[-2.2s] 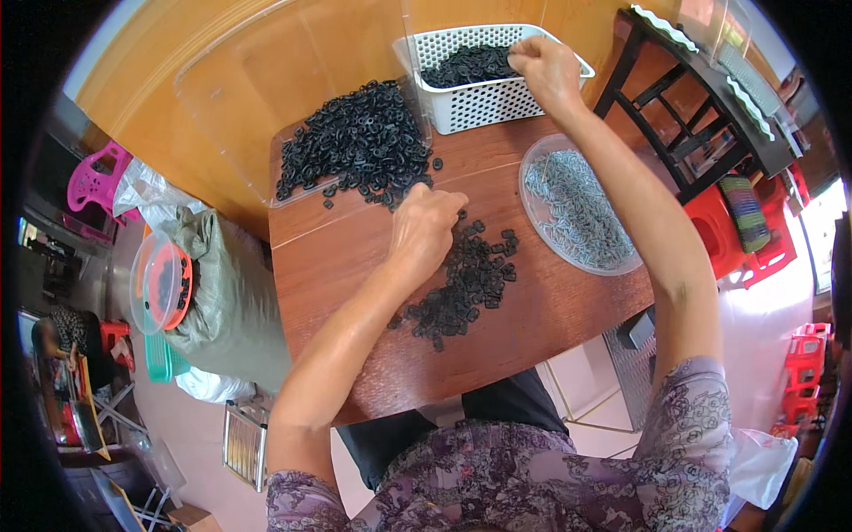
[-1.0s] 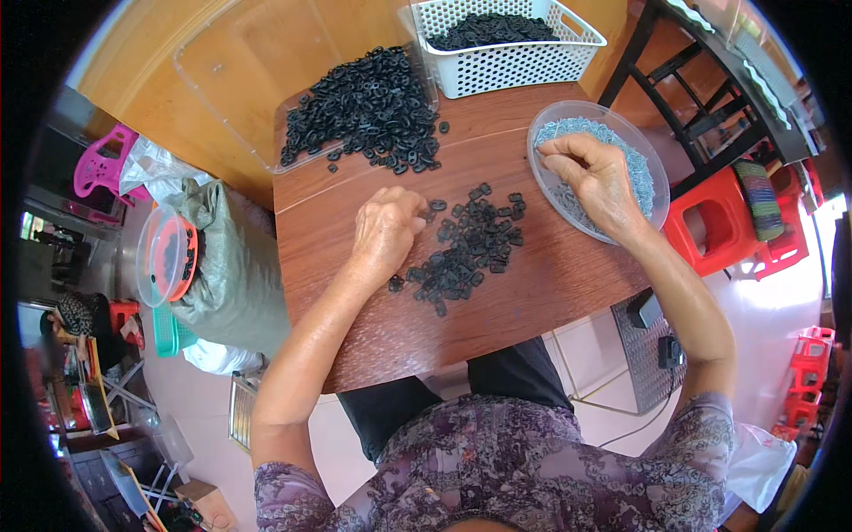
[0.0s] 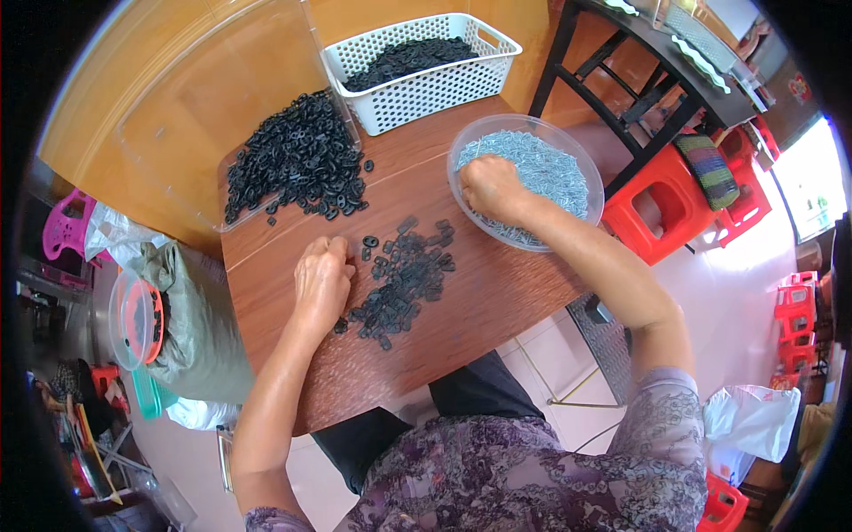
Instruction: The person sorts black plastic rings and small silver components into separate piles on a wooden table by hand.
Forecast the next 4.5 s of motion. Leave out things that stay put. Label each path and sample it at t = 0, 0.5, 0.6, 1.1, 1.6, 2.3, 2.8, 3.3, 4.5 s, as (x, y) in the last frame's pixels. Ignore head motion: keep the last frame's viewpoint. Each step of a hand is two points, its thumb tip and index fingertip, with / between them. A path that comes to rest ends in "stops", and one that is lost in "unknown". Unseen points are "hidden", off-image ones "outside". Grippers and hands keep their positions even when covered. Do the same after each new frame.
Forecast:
small black plastic buckle insert: hidden hidden hidden (360, 324) (351, 336) (355, 345) (356, 348) (357, 352) (360, 355)
left hand: (345, 269)/(343, 257) (352, 282)/(342, 277) (359, 287)/(353, 289) (363, 325)/(357, 320) (352, 337)/(351, 332) (351, 347)/(351, 341) unknown
right hand: (471, 188)/(478, 189) (465, 218)/(470, 218) (435, 261)/(440, 258) (380, 336)/(383, 333) (377, 343)/(373, 341) (374, 344)/(371, 340) (375, 345)/(373, 343) (376, 347)/(374, 345) (372, 356)/(378, 354)

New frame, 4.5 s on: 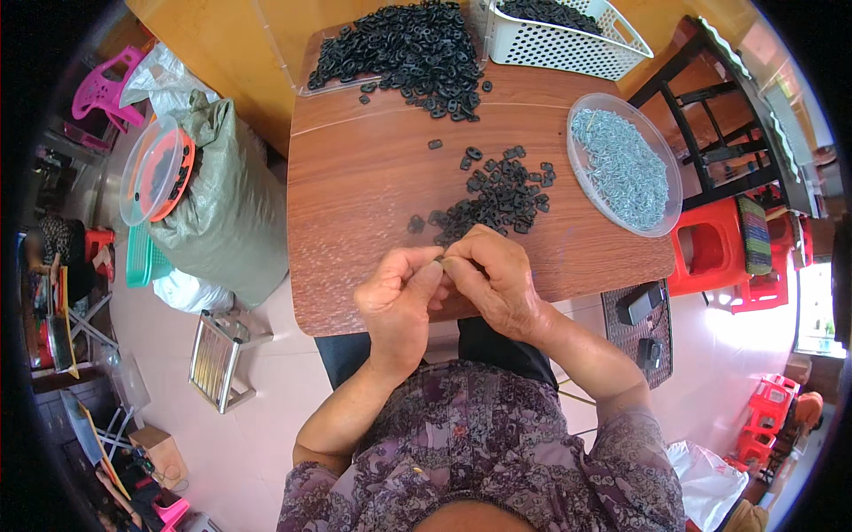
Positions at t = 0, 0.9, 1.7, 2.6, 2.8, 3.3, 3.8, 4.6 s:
small black plastic buckle insert: (438, 259) (422, 244) (409, 227) (403, 243) stops
small silver metal pin: hidden (433, 243) (417, 224) (411, 240) (413, 244) (411, 244) (409, 246) hidden
black plastic oval ring: hidden hidden (435, 223) (429, 232) (429, 227) (418, 233) (414, 236) (410, 245)
left hand: (435, 262)/(439, 254) (415, 245)/(419, 237) (402, 228)/(404, 221) (393, 242)/(394, 236) (396, 247)/(396, 236) (398, 251)/(393, 243) (399, 252)/(392, 246) (403, 252)/(392, 233)
right hand: (451, 264)/(459, 264) (492, 146)/(493, 136) (442, 233)/(444, 219) (442, 231)/(432, 223) (440, 226)/(432, 220) (430, 230)/(422, 224) (425, 233)/(419, 225) (425, 242)/(422, 235)

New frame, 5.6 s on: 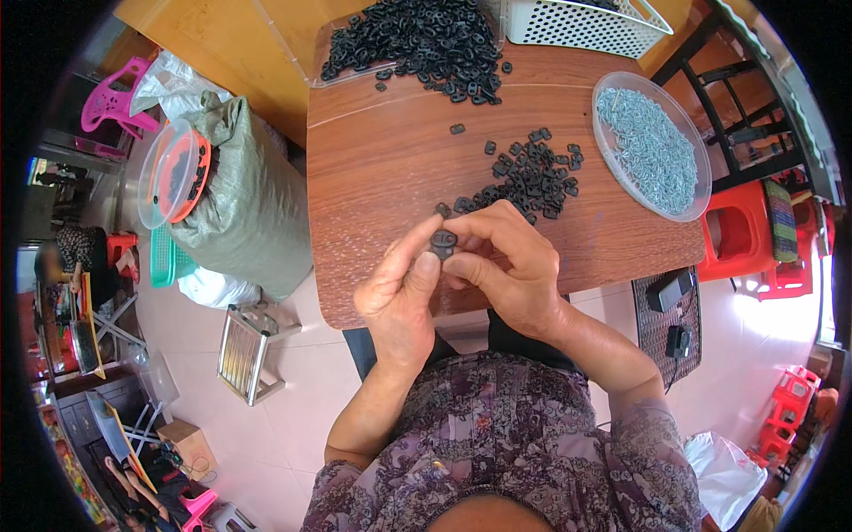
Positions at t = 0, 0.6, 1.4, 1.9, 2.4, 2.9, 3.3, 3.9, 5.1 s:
small black plastic buckle insert: (442, 250) (444, 248) (472, 226) hidden hidden hidden hidden hidden hidden
black plastic oval ring: (443, 242) (444, 244) (472, 224) outside hidden hidden hidden hidden hidden
small black plastic buckle insert: (457, 129) (457, 129) (457, 129) (452, 152) (447, 177) (441, 206) (460, 237) (467, 247) (453, 241)
left hand: (433, 252)/(431, 218) (444, 259)/(434, 225) (449, 231)/(449, 214) (454, 136)/(464, 132) (421, 153)/(427, 148) (431, 194)/(434, 194) (451, 228)/(455, 227) (455, 240)/(462, 239) (450, 241)/(455, 237)
right hand: (455, 261)/(454, 226) (456, 259)/(455, 227) (480, 234)/(480, 212) outside (631, 108)/(626, 105) (593, 126)/(595, 127) (608, 140)/(604, 131) (616, 133)/(617, 127) (479, 248)/(476, 240)

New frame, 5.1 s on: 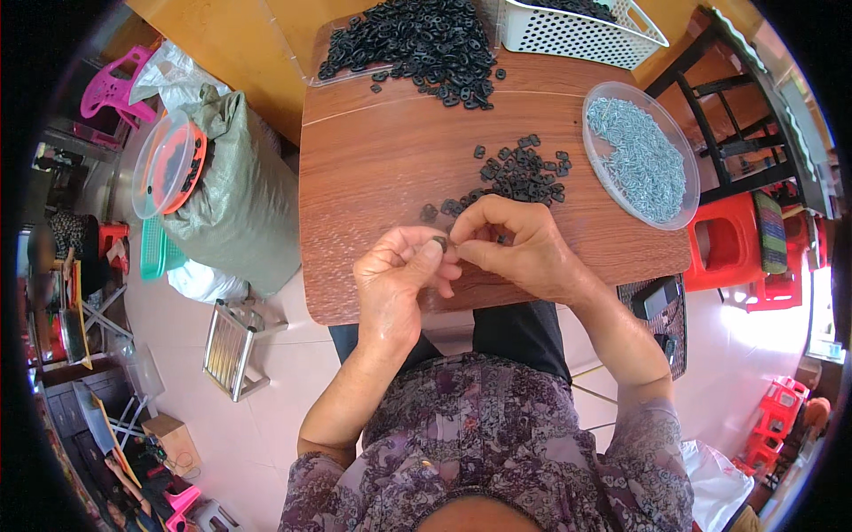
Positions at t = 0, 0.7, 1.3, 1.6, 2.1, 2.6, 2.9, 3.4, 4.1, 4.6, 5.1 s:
small black plastic buckle insert: (439, 242) (434, 252) (430, 254) (431, 254) (430, 254) (410, 242) (414, 238) (423, 238) (398, 212) (389, 212) (389, 220)
small silver metal pin: (451, 245) (445, 253) (440, 257) (436, 254) (428, 248) (421, 243) (419, 238) (416, 230) (412, 219) (401, 218) (404, 219)
left hand: (436, 241)/(441, 238) (431, 250)/(435, 245) (429, 252)/(433, 247) (428, 254)/(432, 249) (431, 256)/(433, 251) (410, 244)/(414, 241) (413, 241)/(416, 235) (422, 242)/(424, 236) (395, 218)/(400, 213) (384, 218)/(389, 215) (386, 220)/(391, 210)
right hand: (464, 249)/(462, 242) (455, 255)/(453, 236) (448, 258)/(448, 240) unknown

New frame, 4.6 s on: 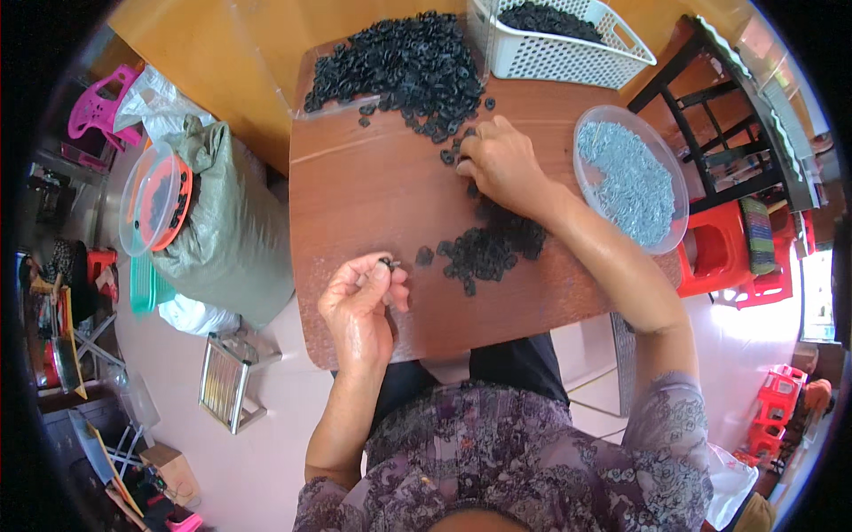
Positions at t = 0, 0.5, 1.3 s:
small black plastic buckle insert: (385, 262) (389, 271) (398, 290)
small silver metal pin: (395, 263) (400, 268) (406, 285)
black plastic oval ring: hidden (447, 226) (421, 274)
left hand: (379, 265)/(383, 260) (383, 270)/(387, 258) (395, 293)/(389, 278)
right hand: (467, 162)/(469, 154) (452, 224)/(448, 209) (429, 269)/(417, 260)

